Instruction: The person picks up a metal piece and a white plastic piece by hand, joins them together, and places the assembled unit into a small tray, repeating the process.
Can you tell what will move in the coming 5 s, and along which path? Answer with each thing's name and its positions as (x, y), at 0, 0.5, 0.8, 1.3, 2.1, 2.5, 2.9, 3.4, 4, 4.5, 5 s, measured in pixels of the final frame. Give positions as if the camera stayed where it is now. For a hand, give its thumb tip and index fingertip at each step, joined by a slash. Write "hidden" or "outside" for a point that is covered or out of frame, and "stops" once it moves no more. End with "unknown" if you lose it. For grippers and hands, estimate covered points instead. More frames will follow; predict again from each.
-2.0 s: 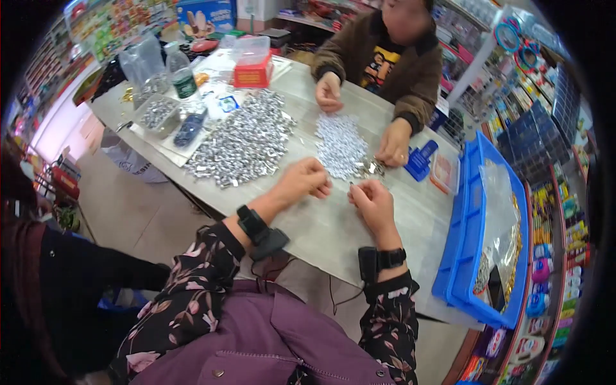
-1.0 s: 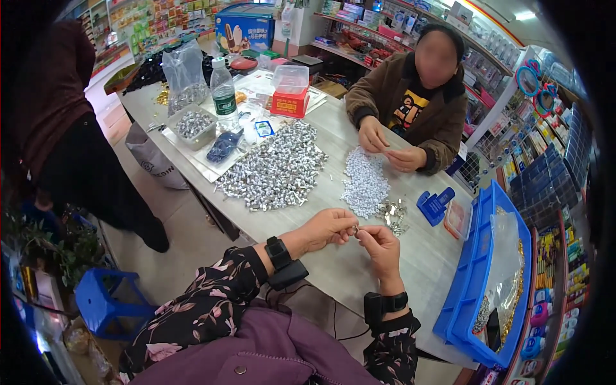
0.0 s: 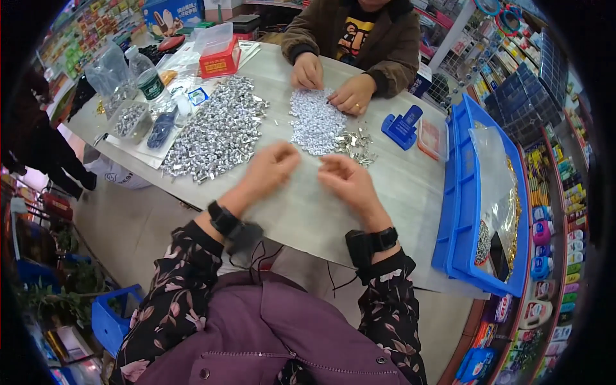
small metal piece: hidden hidden (334, 157) (333, 156) (320, 151) (324, 161) (313, 164) (312, 165) hidden hidden hidden
left hand: (296, 161)/(292, 157) (297, 145)/(287, 137) (290, 141)/(283, 139) (323, 168)/(322, 167) (309, 162)/(311, 161) (309, 159)/(311, 160) (303, 157)/(307, 158) (314, 169)/(312, 166) (288, 155)/(285, 152) (319, 159)/(318, 152) (320, 153)/(315, 151)
right hand: (326, 169)/(324, 164) (339, 163)/(341, 152) (334, 161)/(336, 155) (334, 158)/(340, 156) (327, 154)/(331, 152) (328, 164)/(327, 163) (317, 171)/(315, 167) (316, 175)/(314, 170) (320, 167)/(318, 159) (340, 161)/(342, 151) (336, 166)/(338, 163)

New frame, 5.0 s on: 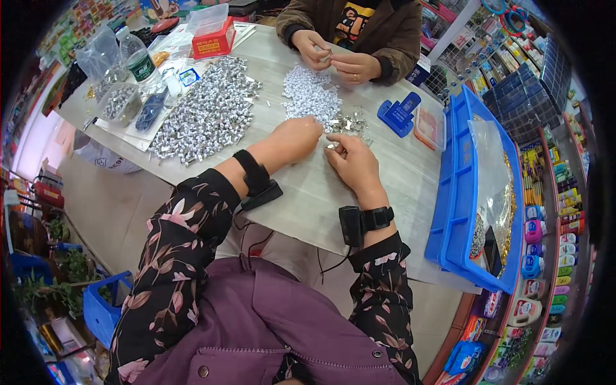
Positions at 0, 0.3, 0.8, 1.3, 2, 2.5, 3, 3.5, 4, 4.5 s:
small metal piece: (332, 145) (330, 151) (307, 152) (308, 151) hidden hidden hidden hidden hidden hidden
small metal piece: hidden hidden hidden hidden hidden (335, 146) (333, 150) (306, 152) stops
left hand: (315, 138)/(311, 135) (306, 136)/(304, 140) (299, 143)/(302, 146) (298, 143)/(303, 145) (283, 137)/(280, 135) (311, 149)/(308, 146) (303, 146)/(302, 145) (299, 140)/(303, 142) (297, 140)/(302, 143) (306, 158)/(307, 153)
right hand: (331, 151)/(333, 148) (332, 154)/(334, 152) (315, 154)/(312, 153) (312, 158)/(311, 154) (320, 156)/(320, 147) (336, 151)/(340, 148) (333, 154)/(337, 151) (312, 158)/(311, 152) (311, 157)/(310, 152) (309, 162)/(308, 158)

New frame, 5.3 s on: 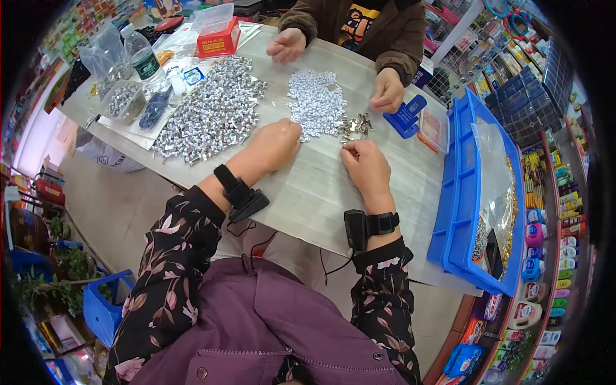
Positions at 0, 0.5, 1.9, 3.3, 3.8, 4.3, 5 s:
small metal piece: (344, 144) (342, 142) (352, 147) (306, 159) (310, 156) hidden hidden
left hand: (295, 141)/(292, 136) (300, 150)/(296, 148) (306, 155)/(310, 156) (302, 147)/(306, 149) (307, 154)/(309, 151) (310, 160)/(310, 157) (288, 155)/(286, 145)
right hand: (345, 152)/(349, 147) (344, 147)/(348, 142) (348, 153)/(351, 149) (316, 162)/(315, 158) (314, 162)/(313, 157) (311, 166)/(310, 162) (335, 179)/(337, 172)

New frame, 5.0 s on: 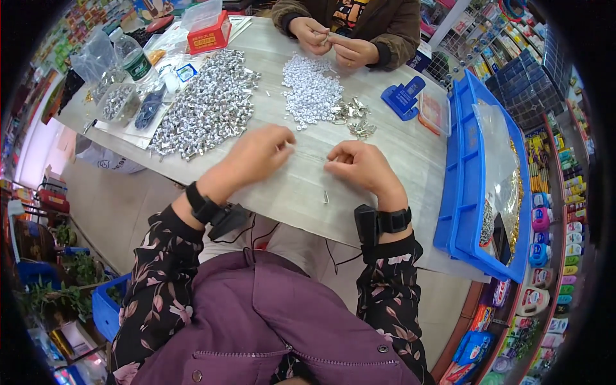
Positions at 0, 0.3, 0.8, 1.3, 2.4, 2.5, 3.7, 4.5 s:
small metal piece: (326, 161) (322, 155) (313, 144) (310, 144) hidden hidden hidden hidden
small metal piece: hidden hidden hidden hidden hidden hidden (335, 137) (310, 145)
left hand: (285, 144)/(283, 134) (301, 131)/(296, 123) (302, 132)/(308, 133) (300, 137)/(303, 139) (285, 133)/(281, 133) (277, 126)/(271, 126) (309, 143)/(310, 145) (304, 141)/(307, 141)
right hand: (335, 166)/(337, 159) (330, 157)/(332, 155) (320, 151)/(319, 148) (318, 151)/(316, 145) (321, 151)/(320, 145) (325, 149)/(324, 142) (336, 144)/(336, 143) (318, 153)/(317, 149)

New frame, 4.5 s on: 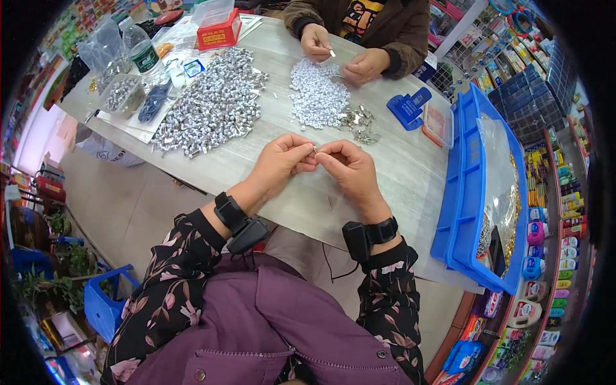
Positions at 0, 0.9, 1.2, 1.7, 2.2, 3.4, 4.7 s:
small metal piece: (329, 203) (329, 203) (329, 203) (324, 183) (324, 155) (321, 158) hidden
small white plastic piece: hidden hidden hidden hidden (320, 141) (321, 154) hidden
left hand: (309, 145)/(311, 145) (270, 124)/(266, 120) (305, 151)/(303, 143) (301, 130)/(298, 126) (318, 144)/(317, 144) (316, 151)/(317, 153) (273, 117)/(268, 113)
right hand: (322, 158)/(321, 155) (344, 151)/(345, 141) (335, 203)/(336, 198) (330, 185)/(332, 181) (329, 164)/(328, 159) (326, 163)/(326, 159) (340, 157)/(343, 149)

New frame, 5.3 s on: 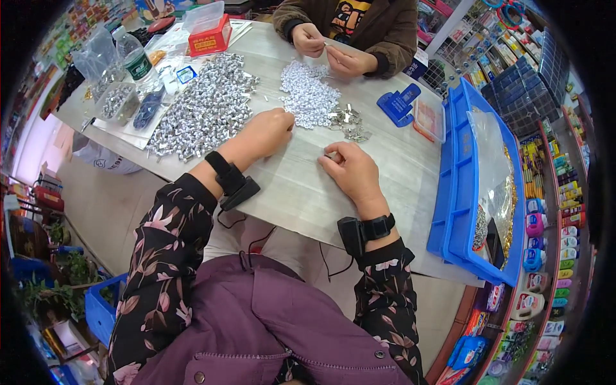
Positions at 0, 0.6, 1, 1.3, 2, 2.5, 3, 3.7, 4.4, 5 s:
small metal piece: hidden hidden hidden hidden hidden hidden (338, 130) (338, 140) (304, 154) (299, 153)
left hand: (288, 132)/(285, 129) (309, 145)/(310, 147) (310, 146)/(313, 148) (313, 145)/(313, 146) (320, 160)/(316, 158) (314, 151)/(311, 153) (291, 126)/(290, 118) (306, 133)/(307, 129) (302, 143)/(302, 151) (296, 145)/(298, 148)
right hand: (328, 158)/(331, 156) (324, 156)/(321, 152) (325, 159)/(324, 155) (323, 158)/(324, 155) (322, 168)/(321, 165) (314, 161)/(314, 158) (336, 138)/(341, 129) (336, 142)/(341, 142) (311, 161)/(310, 156) (306, 158)/(306, 154)

